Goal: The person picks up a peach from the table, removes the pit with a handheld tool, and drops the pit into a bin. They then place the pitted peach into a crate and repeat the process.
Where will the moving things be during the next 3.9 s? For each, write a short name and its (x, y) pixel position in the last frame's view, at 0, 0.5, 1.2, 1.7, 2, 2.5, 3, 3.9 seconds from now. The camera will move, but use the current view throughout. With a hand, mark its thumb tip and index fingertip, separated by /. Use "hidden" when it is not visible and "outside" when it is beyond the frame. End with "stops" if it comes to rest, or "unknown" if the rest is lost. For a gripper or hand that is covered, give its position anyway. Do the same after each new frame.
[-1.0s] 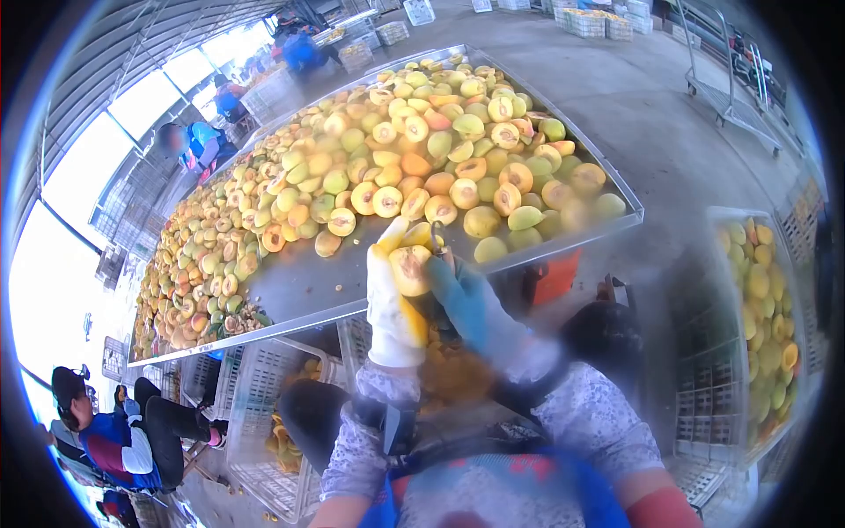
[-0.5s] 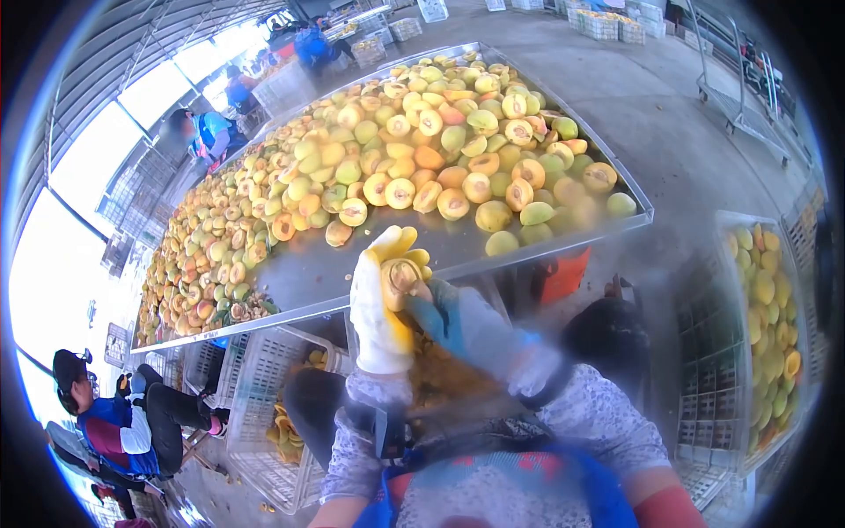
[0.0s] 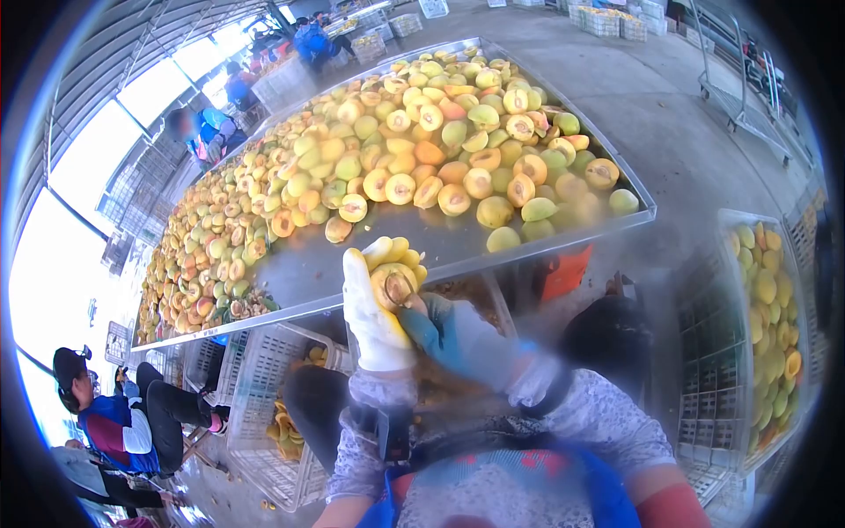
yellow peach half: (392, 285) (393, 294) (398, 301) (402, 308) (402, 308) (391, 318) (248, 353) hidden
yellow peach half: (338, 230) (338, 230) (338, 230) (338, 230) (338, 230) (338, 230) (338, 230) (363, 248)
metal pitting tool: (409, 301) (407, 310) (404, 317) (407, 325) (404, 322) (395, 326) (433, 320) (403, 275)
left hand: (345, 258)/(383, 245) (348, 262)/(392, 262) (363, 253)/(413, 266) (372, 263)/(418, 269) (357, 266)/(404, 260) (363, 274)/(407, 276) (228, 323)/(236, 312) (332, 241)/(359, 222)
right hand: (405, 311)/(402, 314) (419, 332)/(403, 304) (399, 326)/(402, 362) (409, 336)/(410, 368) (407, 335)/(407, 368) (409, 339)/(416, 382) (427, 326)/(441, 323) (395, 287)/(407, 280)

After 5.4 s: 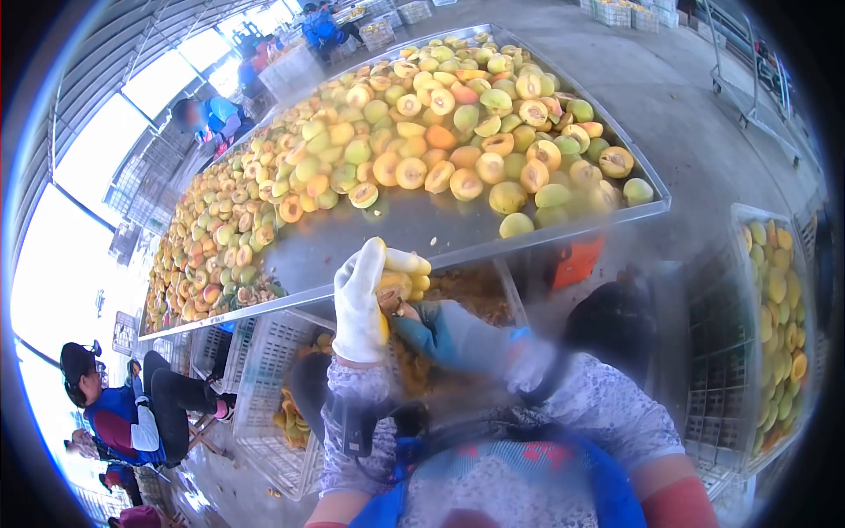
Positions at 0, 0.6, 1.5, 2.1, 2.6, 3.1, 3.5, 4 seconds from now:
yellow peach half: (392, 289) (335, 290) hidden hidden hidden hidden hidden hidden
yellow peach half: (363, 195) (363, 195) (381, 194) (378, 262) (380, 277) (372, 291) (376, 298) (373, 304)
metal pitting tool: (403, 309) (404, 319) (438, 260) (405, 274) (402, 290) (397, 301) (395, 312) (391, 319)
left hand: (370, 242)/(404, 261) (297, 259)/(320, 256) (384, 190)/(380, 188) (344, 247)/(372, 227) (349, 255)/(378, 245) (342, 261)/(371, 256) (353, 260)/(384, 268) (347, 268)/(378, 276)
right hand: (392, 320)/(392, 328) (407, 335)/(424, 333) (435, 268)/(450, 269) (405, 284)/(414, 280) (400, 302)/(409, 296) (395, 310)/(404, 302) (389, 320)/(395, 317) (382, 329)/(383, 330)

